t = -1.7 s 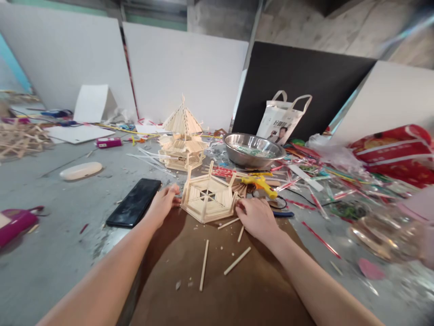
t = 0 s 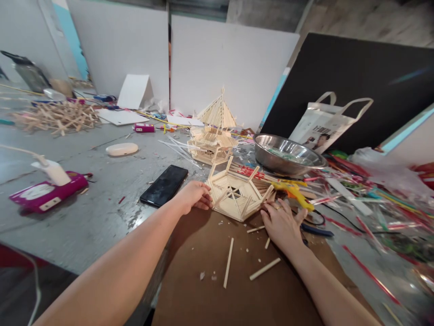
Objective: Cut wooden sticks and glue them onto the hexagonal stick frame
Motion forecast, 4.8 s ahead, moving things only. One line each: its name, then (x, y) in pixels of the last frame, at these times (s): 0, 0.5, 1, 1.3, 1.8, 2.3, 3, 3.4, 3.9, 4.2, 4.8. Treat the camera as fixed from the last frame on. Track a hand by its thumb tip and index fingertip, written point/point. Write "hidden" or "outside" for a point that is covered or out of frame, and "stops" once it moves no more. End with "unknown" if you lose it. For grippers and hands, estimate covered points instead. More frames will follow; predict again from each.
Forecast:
thin wooden stick: (229, 263) (229, 263) (229, 263) (229, 263) (229, 263) (225, 255) (245, 223) stops
left hand: (210, 196)/(210, 190) (216, 205)/(216, 203) (216, 209)/(220, 209) (214, 207)/(219, 208) (220, 196)/(225, 192) (241, 222)/(239, 225) (249, 227)/(245, 220) (248, 230)/(240, 223) (242, 228)/(237, 226) stops

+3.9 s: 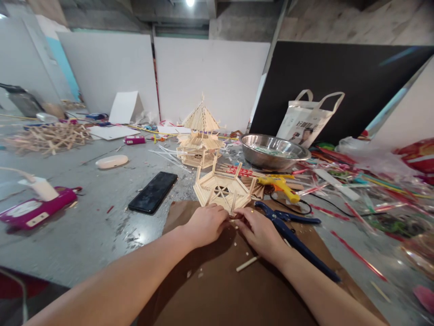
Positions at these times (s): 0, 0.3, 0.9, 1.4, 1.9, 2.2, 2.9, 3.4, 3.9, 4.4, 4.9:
left hand: (228, 223)/(225, 222) (227, 221)/(222, 221) (228, 223)/(223, 224) (230, 220)/(223, 219) (183, 163)/(184, 161) (190, 166)/(189, 160) (187, 164)/(175, 153) (188, 168)/(190, 165) (198, 170)/(200, 162) (193, 169)/(196, 161) (187, 167)/(188, 159)
right hand: (237, 221)/(233, 215) (239, 220)/(235, 214) (236, 223)/(234, 225) stops

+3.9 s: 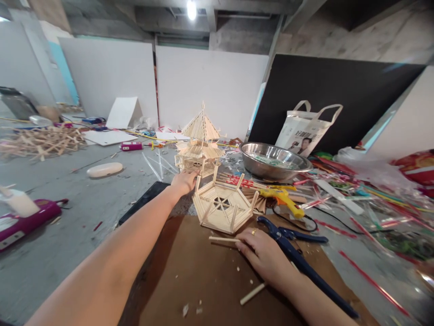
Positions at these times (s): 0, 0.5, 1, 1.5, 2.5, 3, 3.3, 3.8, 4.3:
thin wooden stick: (225, 240) (225, 240) (226, 240) (227, 239) (234, 239) (236, 239) (238, 238) (240, 238) (232, 228)
left hand: (196, 180)/(199, 171) (191, 179)/(194, 170) (185, 177)/(186, 167) (182, 172)/(182, 169) (229, 244)/(224, 247) (216, 227)/(212, 229) (221, 229)/(217, 232) (233, 238)/(227, 239) (232, 235)/(227, 220)
right hand: (239, 241)/(235, 244) (239, 241)/(235, 244) (240, 241)/(235, 245) (243, 243)/(239, 242) (259, 233)/(256, 233) (254, 231)/(251, 232) (254, 230)/(249, 225) (246, 239)/(239, 233) (245, 234)/(239, 232)

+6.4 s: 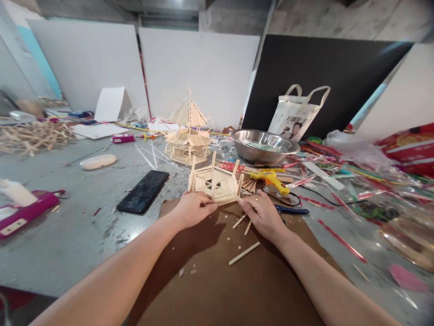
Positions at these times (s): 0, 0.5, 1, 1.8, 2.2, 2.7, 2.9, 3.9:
thin wooden stick: (239, 200) (233, 198) (229, 196) (230, 204) stops
left hand: (217, 205)/(216, 210) (214, 208)/(209, 214) (211, 203)/(205, 210) (210, 199)/(201, 210) (209, 207)/(204, 205) (212, 208)/(206, 212) (210, 207)/(204, 211) (202, 206)/(204, 204)

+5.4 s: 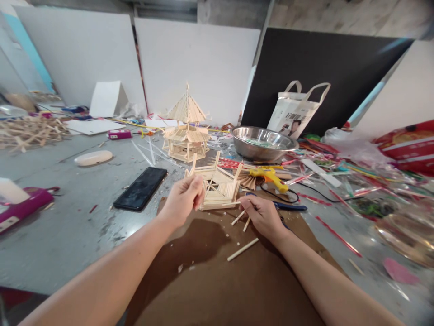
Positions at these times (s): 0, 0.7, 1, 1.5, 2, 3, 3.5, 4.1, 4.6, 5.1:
thin wooden stick: (227, 204) (226, 204) (226, 203) (220, 214) (230, 210) (236, 200) (234, 202) (231, 200) stops
left hand: (201, 177)/(197, 198) (197, 177)/(199, 190) (211, 198)/(203, 220) (243, 305)/(257, 317) (233, 255)/(241, 262) (226, 220)/(236, 223) (236, 239)/(213, 242) (225, 226)/(237, 223) (232, 229)/(238, 226) (231, 231)/(236, 231)
right hand: (243, 201)/(239, 208) (242, 202)/(239, 209) (242, 201)/(239, 208) (226, 219)/(212, 210) (237, 211)/(228, 208) (250, 198)/(243, 197) (246, 199)/(240, 200) stops

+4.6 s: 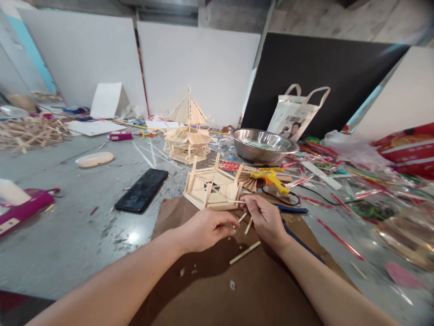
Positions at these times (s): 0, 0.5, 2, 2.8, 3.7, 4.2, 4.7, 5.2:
thin wooden stick: (233, 202) (233, 202) (225, 201) (224, 206) (221, 210) stops
left hand: (235, 232)/(240, 229) (234, 233)/(239, 234) (208, 208)/(214, 202) (212, 209)/(219, 203) (207, 210)/(209, 203) (208, 212)/(212, 200) stops
right hand: (247, 202)/(240, 201) (247, 202)/(241, 201) (237, 207)/(232, 204) (234, 211)/(231, 210) (230, 214)/(227, 215) stops

